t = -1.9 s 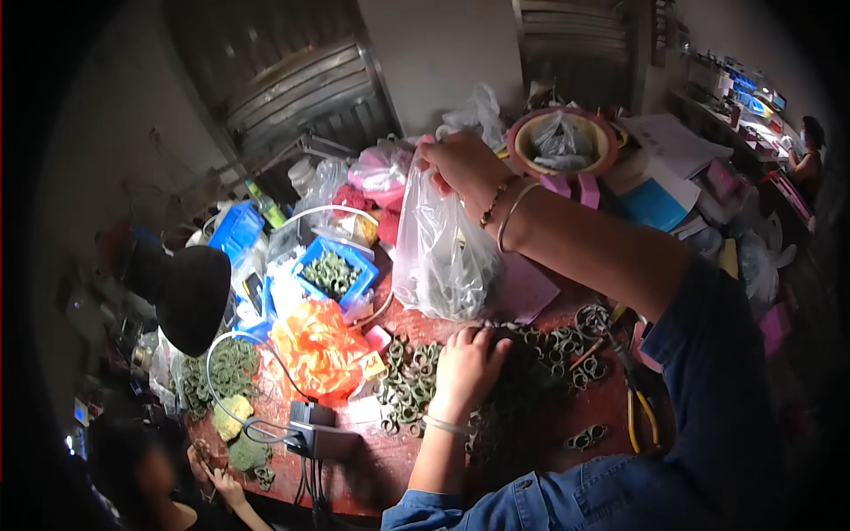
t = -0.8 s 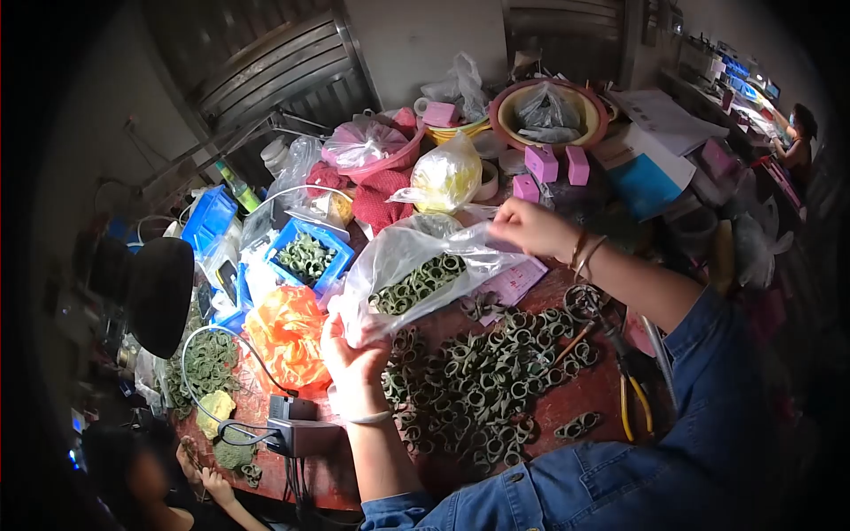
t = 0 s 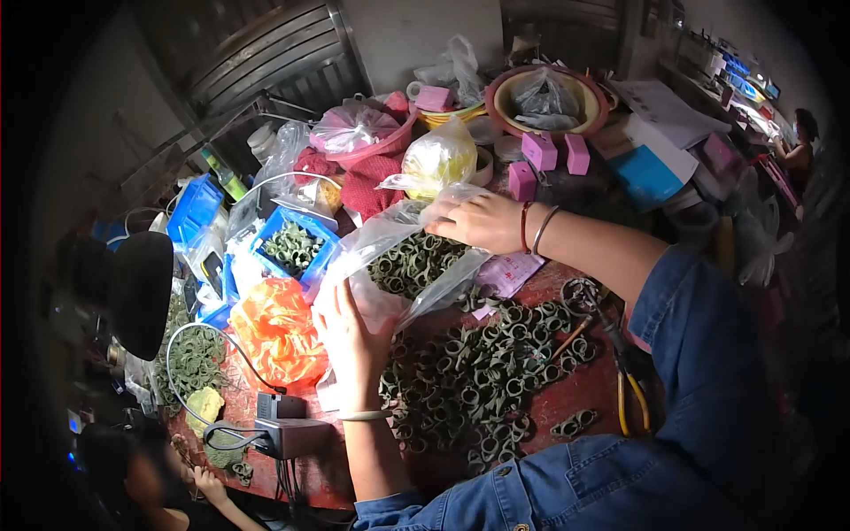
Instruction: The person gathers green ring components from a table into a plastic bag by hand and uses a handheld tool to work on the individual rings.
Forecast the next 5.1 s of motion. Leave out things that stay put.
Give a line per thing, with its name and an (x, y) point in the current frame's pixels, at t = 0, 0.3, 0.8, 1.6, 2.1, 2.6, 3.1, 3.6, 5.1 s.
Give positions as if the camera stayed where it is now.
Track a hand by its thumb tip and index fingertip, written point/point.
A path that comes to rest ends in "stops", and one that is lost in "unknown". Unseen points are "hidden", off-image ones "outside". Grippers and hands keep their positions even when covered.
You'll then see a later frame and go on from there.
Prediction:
wooden-handled craft knife: (571, 340) (571, 340) (571, 340) (571, 340) (571, 340) (571, 340) (571, 340) (571, 340) (555, 358)
handful of green rings: hidden hidden (478, 371) (452, 380) (460, 360) (456, 364) (391, 275) hidden hidden
left hand: (389, 317)/(338, 276) (385, 321)/(349, 292) (481, 406)/(439, 362) (422, 344)/(445, 338) (432, 342)/(452, 322) (427, 346)/(448, 322) (357, 263)/(370, 238) (363, 258)/(358, 246) (455, 374)/(455, 362)
right hand: (455, 231)/(434, 225) (459, 323)/(442, 295) (531, 387)/(488, 332) (469, 398)/(437, 369) (510, 441)/(487, 414) outside (766, 426)/(595, 502) (430, 294)/(429, 295) (569, 361)/(573, 356)

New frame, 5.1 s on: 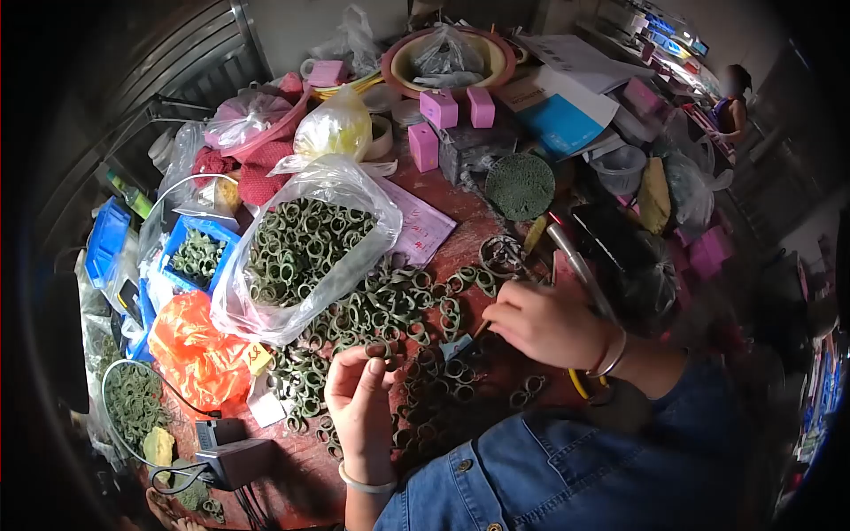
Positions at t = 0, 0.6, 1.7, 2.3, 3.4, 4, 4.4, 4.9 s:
wooden-handled craft knife: (483, 327) (465, 356) (459, 350) (452, 336) (345, 356) (385, 345) (478, 358) (541, 358)
green ring: (381, 352) (385, 352) (399, 356) (391, 363) hidden hidden hidden hidden
handful of green rings: hidden hidden hidden hidden (361, 351) (366, 368) (301, 299) hidden
left hand: (373, 364)/(370, 350) (386, 365)/(377, 348) (397, 370)/(389, 330) (376, 376)/(391, 332) (320, 349)/(350, 329) (328, 351)/(357, 335) (264, 287)/(277, 277) (315, 382)/(296, 357)
right hand: (500, 328)/(503, 322) (496, 342)/(495, 338) (458, 347)/(433, 341) (453, 329)/(430, 322) (376, 363)/(359, 337) (418, 340)/(401, 310) (476, 363)/(469, 340) (526, 376)/(524, 349)

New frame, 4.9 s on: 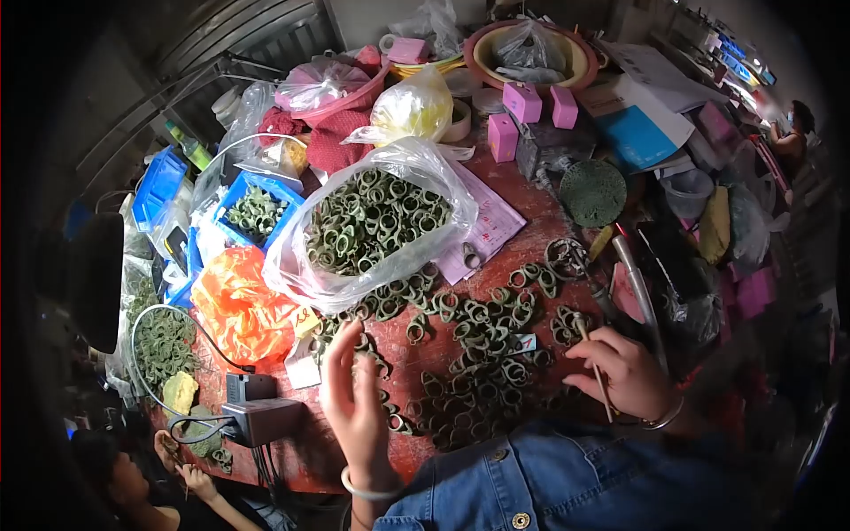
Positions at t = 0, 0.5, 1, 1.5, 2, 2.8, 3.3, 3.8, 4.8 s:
wooden-handled craft knife: (595, 368) (533, 378) (521, 381) (541, 375) (541, 375) (567, 334) (526, 367) (516, 361) (505, 369)
green ring: hidden hidden hidden hidden (378, 230) (461, 338) (471, 338) (467, 335) (462, 332)
left hand: (367, 355)/(350, 328) (499, 444)/(453, 380) (447, 381)/(415, 344) (390, 234)/(387, 229) (383, 238)/(380, 227) (458, 347)/(457, 311) (450, 341)/(470, 322) (448, 339)/(466, 322) (446, 338)/(461, 320)
right hand: (571, 383)/(575, 356) (520, 423)/(515, 363) (504, 395)/(497, 361) (517, 393)/(515, 363) (513, 394)/(513, 368) (552, 343)/(551, 326) (505, 370)/(501, 354) (505, 359)/(501, 341) (491, 373)/(485, 354)

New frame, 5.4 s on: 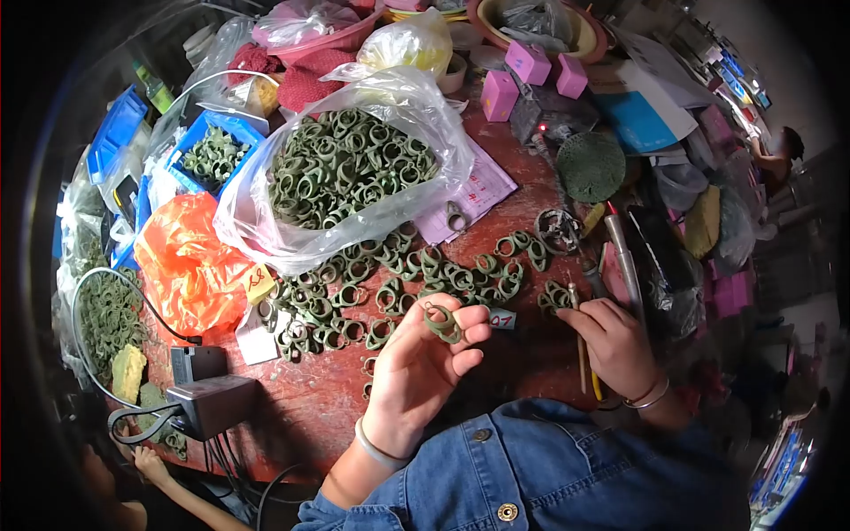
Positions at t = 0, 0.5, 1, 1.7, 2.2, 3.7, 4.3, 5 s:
wooden-handled craft knife: (579, 339) hidden hidden (588, 323) stops
handful of green rings: hidden (458, 286) (447, 302) (420, 324) (399, 319) (330, 168) hidden hidden
handful of green rings: hidden hidden hidden hidden hidden (426, 387) (427, 390) (477, 324)
left hand: (424, 315)/(447, 301) (389, 299)/(374, 293) (433, 302)/(417, 274) (376, 288)/(418, 280) (357, 287)/(400, 265) (294, 147)/(322, 123) (425, 438)/(366, 376) (471, 351)/(452, 298)
right hand: (581, 331)/(567, 312) (506, 326)/(526, 255) (452, 334)/(446, 276) (480, 334)/(458, 277) (463, 433)/(449, 343) (463, 397)/(447, 361) (466, 426)/(447, 354) (479, 341)/(483, 296)

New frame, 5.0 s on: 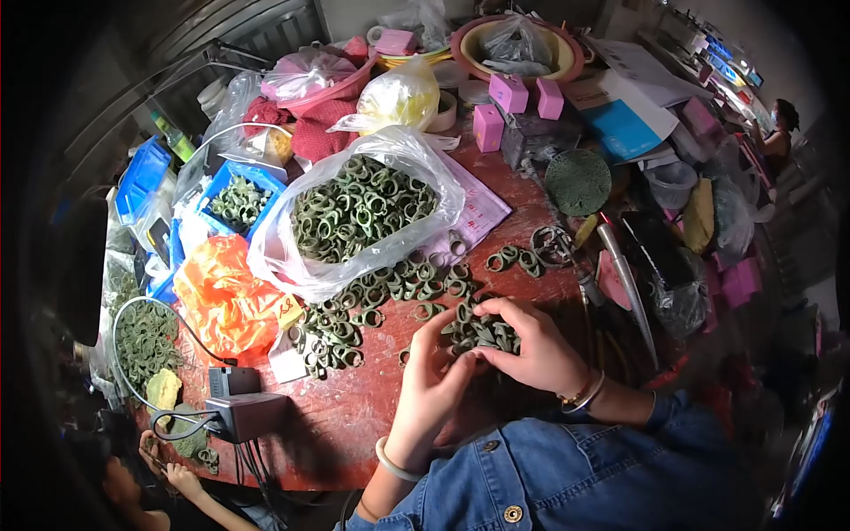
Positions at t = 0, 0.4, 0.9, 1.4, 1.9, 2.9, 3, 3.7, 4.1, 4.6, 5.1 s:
small pale blue numbered paper tag: hidden hidden (449, 330) (462, 325) (477, 325) (466, 329) (466, 330) (380, 172) stops
handful of green rings: (478, 335) (424, 332) (425, 352) (423, 351) (425, 350) (424, 350) (422, 350) hidden hidden hidden hidden
handful of green rings: hidden hidden hidden hidden hidden hidden hidden hidden hidden (411, 307) (383, 336)
left hand: (473, 357)/(455, 313) (388, 322)/(430, 304) (386, 326)/(415, 303) (390, 328)/(413, 304) (389, 326)/(413, 304) (390, 327)/(416, 302) (387, 328)/(412, 303) (301, 258)/(311, 234) (361, 350)/(323, 324) (421, 323)/(388, 293) (348, 311)/(372, 284)
right hand: (480, 349)/(479, 308) (424, 387)/(394, 362) (457, 367)/(430, 319) (460, 344)/(441, 309) (472, 319)/(465, 304) (464, 328)/(460, 296) (469, 327)/(468, 294) (505, 355)/(505, 328) (481, 335)/(480, 285) (424, 324)/(400, 278) (389, 363)/(366, 316)

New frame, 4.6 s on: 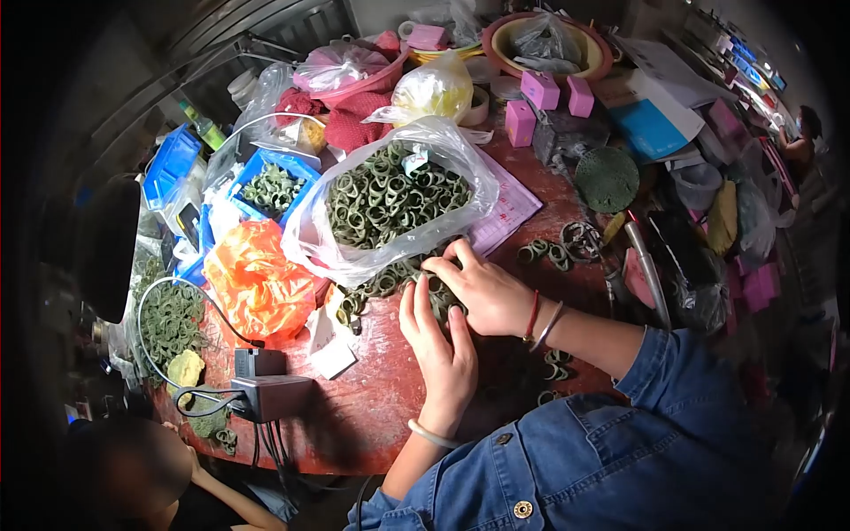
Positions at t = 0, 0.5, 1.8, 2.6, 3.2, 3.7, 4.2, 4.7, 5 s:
black soldering iron: (616, 292) (616, 292) (616, 292) (616, 292) (616, 292) (633, 264) (638, 214) (566, 296) (558, 309)
handful of green rings: (442, 295) (415, 321) (446, 327) (477, 344) stops
left hand: (452, 310)/(421, 280) (381, 297)/(405, 271) (417, 296)/(438, 283) (466, 309)/(475, 304) (466, 311)/(474, 309) (462, 309)/(471, 306) (463, 311)/(470, 306) (467, 308)/(474, 309) (469, 308)/(477, 307)
right hand: (454, 312)/(433, 266) (420, 348)/(400, 300) (428, 218)/(434, 214) (500, 293)/(484, 282) (631, 275)/(639, 271) (628, 272)/(640, 254) (642, 224)/(650, 215) (570, 311)/(581, 291) (562, 322)/(570, 300)

